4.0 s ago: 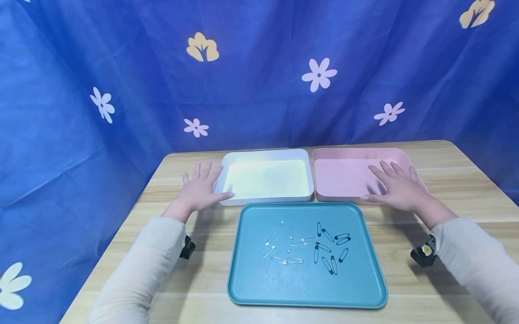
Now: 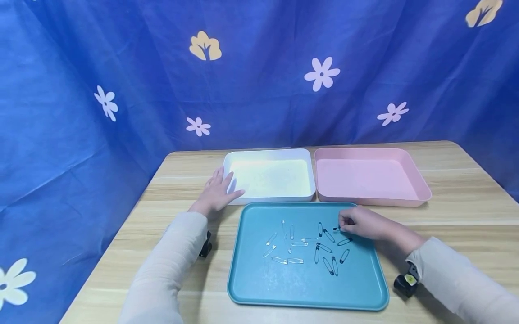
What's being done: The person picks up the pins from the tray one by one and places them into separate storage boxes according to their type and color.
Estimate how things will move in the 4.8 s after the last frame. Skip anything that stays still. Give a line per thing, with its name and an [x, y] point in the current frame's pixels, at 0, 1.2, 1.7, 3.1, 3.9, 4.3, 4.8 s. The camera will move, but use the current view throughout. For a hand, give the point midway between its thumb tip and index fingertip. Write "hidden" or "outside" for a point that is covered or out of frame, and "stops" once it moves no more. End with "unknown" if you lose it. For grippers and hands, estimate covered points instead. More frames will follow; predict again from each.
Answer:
black safety pin: [338, 229] [312, 194] [302, 185] [278, 181] stops
right hand: [329, 230] [302, 196] [293, 186] [269, 181] stops

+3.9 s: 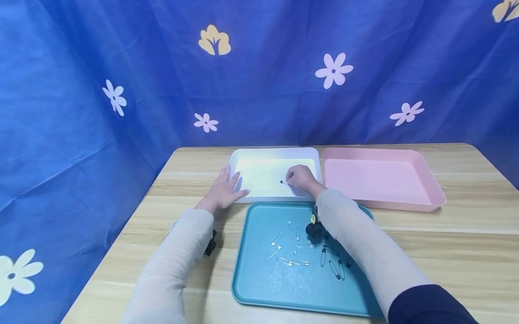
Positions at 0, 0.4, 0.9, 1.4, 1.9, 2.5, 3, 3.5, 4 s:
right hand: [274, 182] [275, 181] [273, 178] [276, 182] [287, 190] [305, 200] [318, 209] [331, 228] [339, 241]

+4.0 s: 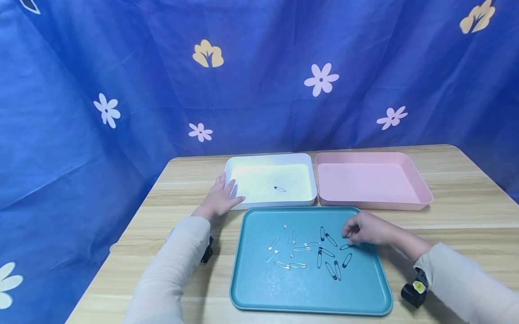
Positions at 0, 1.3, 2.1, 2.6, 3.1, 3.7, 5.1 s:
black safety pin: [347, 246] [345, 240] [324, 218] [310, 202] [299, 191] [289, 187] [281, 185]
right hand: [334, 242] [332, 240] [314, 219] [300, 205] [288, 194] [279, 188] [272, 184]

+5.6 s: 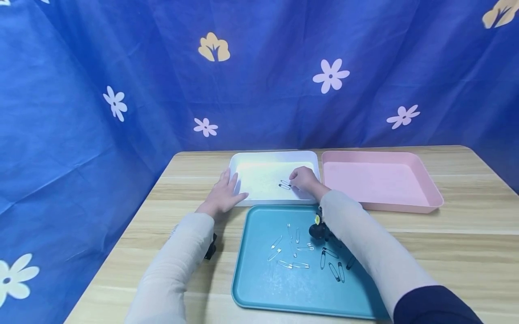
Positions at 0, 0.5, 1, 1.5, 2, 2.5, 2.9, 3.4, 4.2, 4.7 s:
black safety pin: [335, 241] [335, 241] [335, 241] [335, 241] [335, 241] [335, 241] [335, 241] [334, 237] [332, 233] [327, 225]
right hand: [276, 182] [277, 181] [286, 187] [300, 202] [312, 217] [320, 228] [321, 237] [322, 239] [322, 235] [316, 227]

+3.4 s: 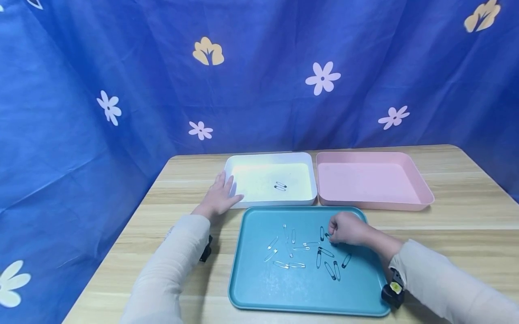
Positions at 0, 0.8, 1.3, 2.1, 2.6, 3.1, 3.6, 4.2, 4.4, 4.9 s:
black safety pin: [329, 236] [328, 232] [323, 224] [308, 203] [299, 190] [288, 183] [281, 179] [275, 181] stops
right hand: [317, 239] [318, 234] [312, 226] [297, 207] [289, 194] [280, 185] [272, 179] [266, 181] stops

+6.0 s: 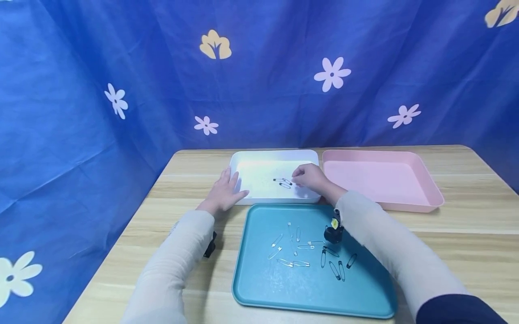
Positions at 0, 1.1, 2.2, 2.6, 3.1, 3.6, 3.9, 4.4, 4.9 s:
black safety pin: [326, 233] [326, 233] [326, 233] [328, 233] [330, 235] [326, 226] [319, 218] [309, 201] [304, 189]
right hand: [279, 179] [300, 203] [312, 227] [316, 232] [320, 234] [316, 226] [310, 219] [300, 203] [293, 191]

